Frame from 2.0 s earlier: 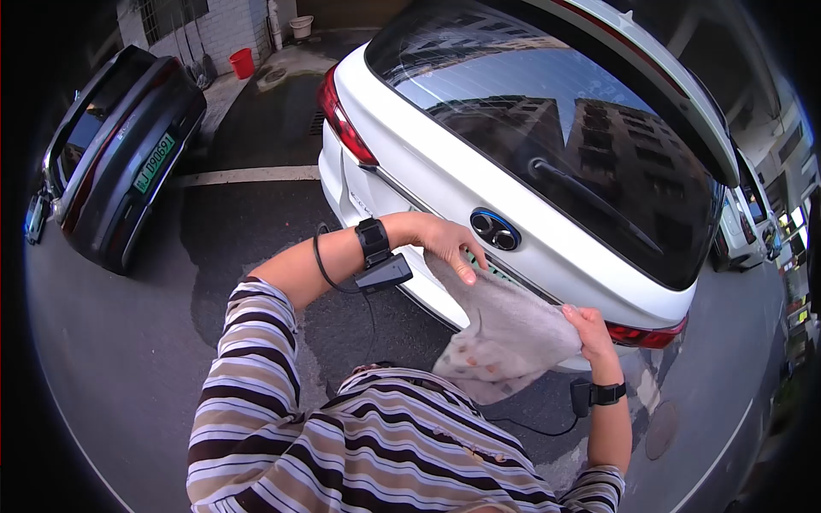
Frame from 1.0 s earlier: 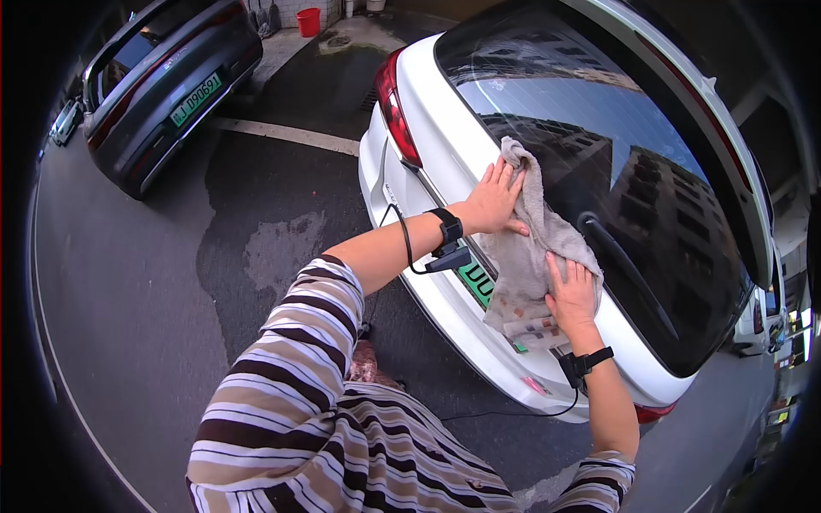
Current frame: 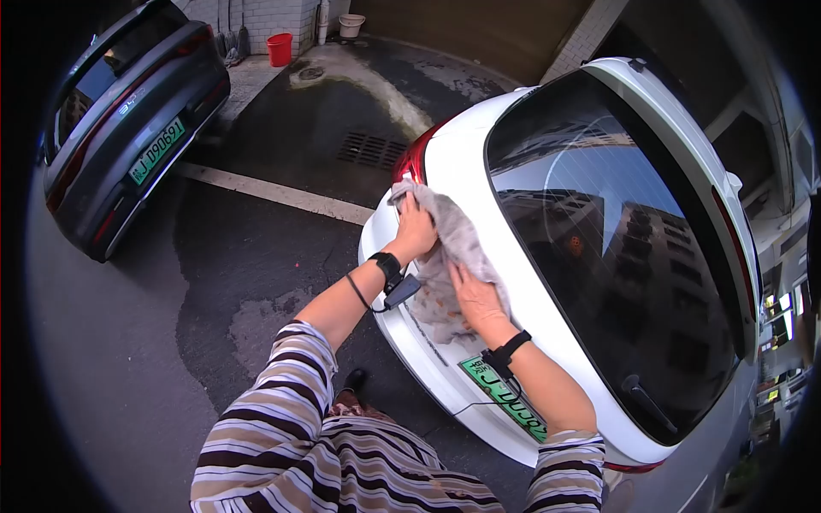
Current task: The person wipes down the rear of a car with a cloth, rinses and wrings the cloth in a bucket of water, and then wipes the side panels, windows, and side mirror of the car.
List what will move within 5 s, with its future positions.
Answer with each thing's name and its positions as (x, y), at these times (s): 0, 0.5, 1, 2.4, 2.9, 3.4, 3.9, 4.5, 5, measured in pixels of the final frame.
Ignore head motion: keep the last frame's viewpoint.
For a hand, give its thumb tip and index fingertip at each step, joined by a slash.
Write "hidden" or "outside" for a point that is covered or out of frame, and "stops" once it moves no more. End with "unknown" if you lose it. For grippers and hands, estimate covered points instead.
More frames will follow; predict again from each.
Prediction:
grey cloth: (449, 256) (423, 217) (446, 134) (445, 130) (406, 186) (366, 224) (386, 282) (412, 191) (543, 215)
left hand: (441, 224)/(424, 203) (424, 195)/(405, 190) (454, 123)/(460, 123) (455, 125)/(461, 125) (404, 185)/(407, 194) (377, 222)/(380, 230) (393, 275)/(399, 286) (413, 174)/(430, 182) (461, 200)/(478, 162)
right hand: (465, 308)/(454, 263) (449, 321)/(440, 303) (469, 270)/(461, 243) (473, 279)/(461, 258) (477, 288)/(464, 269) (477, 286)/(465, 268) (472, 275)/(461, 251) (453, 275)/(454, 262) (553, 229)/(576, 199)

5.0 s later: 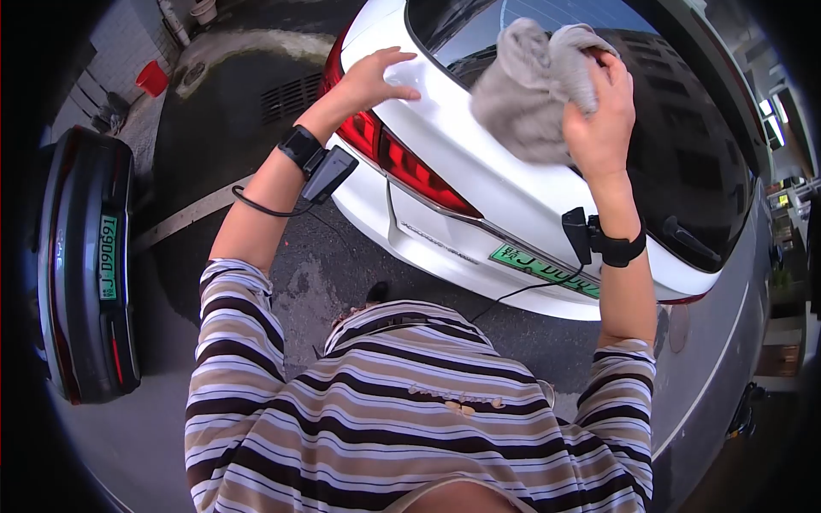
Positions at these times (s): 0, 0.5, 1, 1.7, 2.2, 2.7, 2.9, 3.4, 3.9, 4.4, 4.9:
grey cloth: (535, 90) (424, 154) (530, 230) (656, 227) (694, 275) (702, 281) (698, 280) (715, 253) (716, 221) (703, 287) (711, 260)
left hand: (420, 105)/(417, 54) (393, 103)/(412, 57) (451, 168)/(482, 110) (542, 220)/(594, 202) (616, 275)/(651, 260) (621, 277)/(652, 255) (639, 286)/(666, 260) (680, 297)/(693, 286) (673, 292)/(688, 280) (677, 290)/(693, 278) (681, 291)/(695, 279)
right hand: (555, 102)/(568, 60) (436, 189)/(422, 165) (554, 234)/(545, 216) (622, 246)/(657, 257) (698, 280)/(708, 287) (701, 280)/(713, 289) (701, 281)/(712, 287) (722, 252)/(722, 253) (719, 223)/(714, 217) (701, 292)/(702, 286) (713, 261)/(709, 254)

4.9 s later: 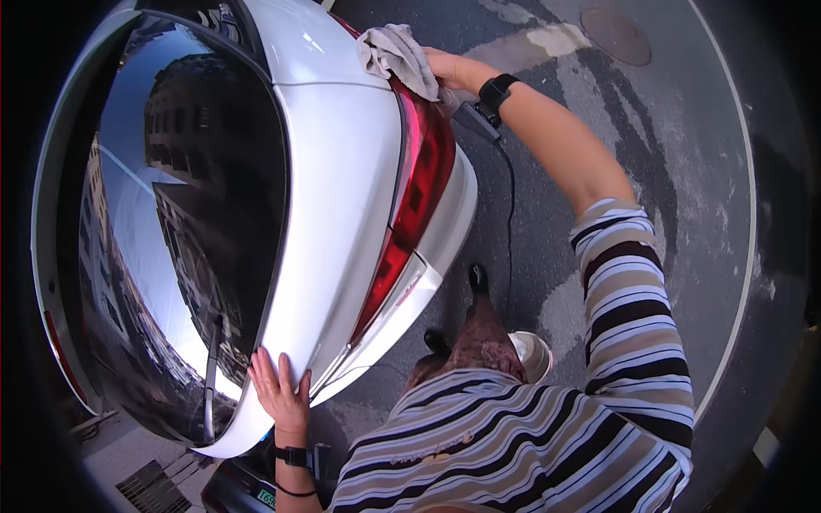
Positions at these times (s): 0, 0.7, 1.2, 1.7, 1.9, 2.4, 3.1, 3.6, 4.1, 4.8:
grey cloth: (399, 58) (438, 79) (416, 238) (311, 396) (312, 394) (311, 421) (297, 437) (309, 452) (316, 468) (331, 455)
left hand: (306, 373)/(281, 354) (308, 374)/(280, 356) (300, 383)/(282, 360) (260, 434)/(251, 420) (252, 438)/(239, 426) (261, 455)/(237, 436) (299, 446)/(308, 430) (298, 475)/(296, 459) (305, 481)/(301, 467) (342, 463)/(328, 454)
right hand: (392, 62)/(385, 59) (421, 74)/(409, 79) (401, 249)/(408, 228) (299, 387)/(297, 381) (306, 372)/(301, 372) (295, 407)/(295, 407) (292, 444)/(295, 437) (315, 427)/(320, 419) (321, 462)/(322, 457) (318, 456)/(317, 445)

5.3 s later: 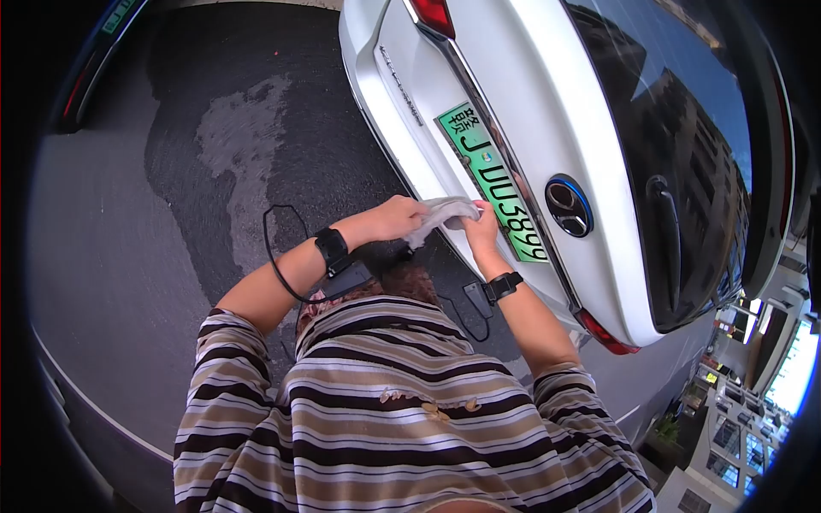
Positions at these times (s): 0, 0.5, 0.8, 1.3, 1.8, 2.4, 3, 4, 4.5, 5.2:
grey cloth: (440, 215) (516, 235) (526, 264) (492, 218) (504, 230) (444, 117) (376, 46) (350, 90) (330, 59) (330, 7)
left hand: (417, 225)/(423, 222) (469, 231)/(473, 233) (430, 220)/(434, 223) (444, 223)/(445, 228) (405, 222)/(409, 226) (293, 177)/(302, 178) (268, 157)/(275, 159) (271, 169)/(279, 169) (259, 161)/(266, 161) (267, 166)/(274, 167)
right hand: (462, 214)/(475, 202) (554, 262)/(544, 247) (551, 263)/(540, 248) (519, 212)/(502, 201) (508, 224)/(503, 216) (432, 125)/(438, 126) (368, 63)/(366, 52) (336, 88)/(353, 88) (315, 58)/(320, 62) (335, 28)/(333, 10)

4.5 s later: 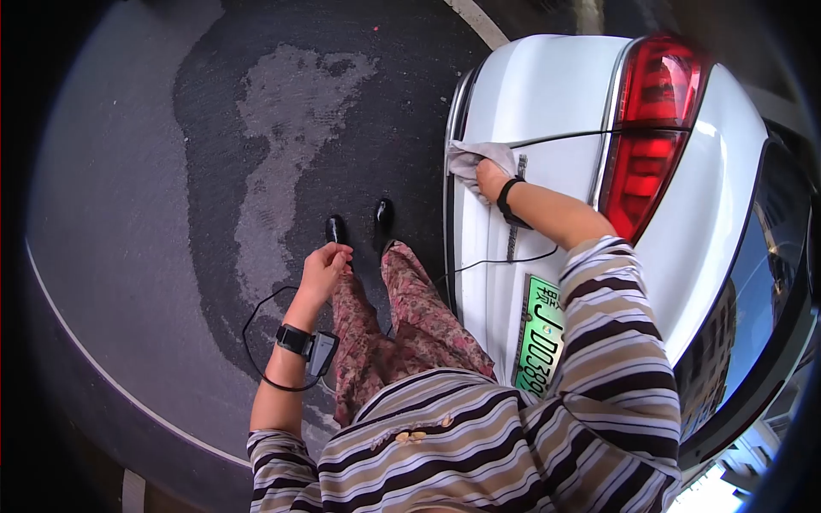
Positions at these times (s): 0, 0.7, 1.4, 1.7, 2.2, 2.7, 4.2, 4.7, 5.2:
grey cloth: (477, 163) (492, 58) (466, 75) (526, 57) (474, 194) (561, 214) (535, 405) (512, 408) (495, 369)
left hand: (343, 251)/(350, 251) (346, 249)/(352, 251) (343, 251)/(350, 252) (352, 250)/(358, 248) (349, 266)/(353, 263) (458, 283)/(471, 261) (578, 420)/(590, 436) (569, 436)/(567, 450) (571, 436)/(570, 449)
right hand: (460, 145)/(464, 158) (484, 89)/(492, 62) (469, 105)/(472, 87) (516, 79)/(526, 57) (476, 216)/(468, 201) (547, 251)/(547, 238) (538, 419)/(540, 408) (514, 418)/(516, 410) (497, 373)/(498, 369)

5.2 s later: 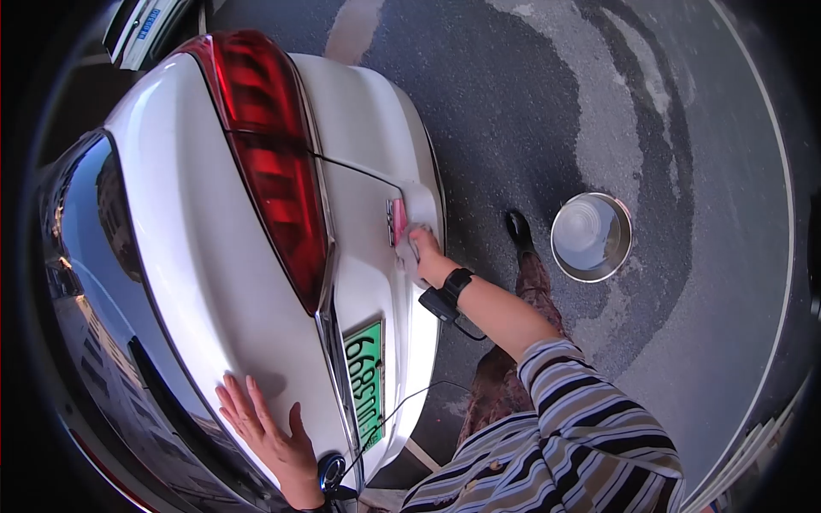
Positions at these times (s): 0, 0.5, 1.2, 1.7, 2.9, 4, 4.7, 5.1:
grey cloth: (413, 249) (276, 105) (362, 138) (384, 76) (448, 329) (632, 274) (584, 247) (590, 234)
left hand: (284, 410)/(247, 375) (257, 355)/(201, 312) (259, 336)/(199, 300) (269, 333)/(200, 297) (259, 351)/(220, 328) (627, 285)/(617, 283) (601, 241)/(577, 228) (601, 231)/(594, 232)
right hand: (410, 236)/(406, 232) (238, 159)/(220, 132) (329, 155)/(333, 128) (377, 66)/(380, 74) (443, 330)/(436, 332) (649, 285)/(640, 269) (603, 225)/(597, 234) (601, 227)/(591, 236)

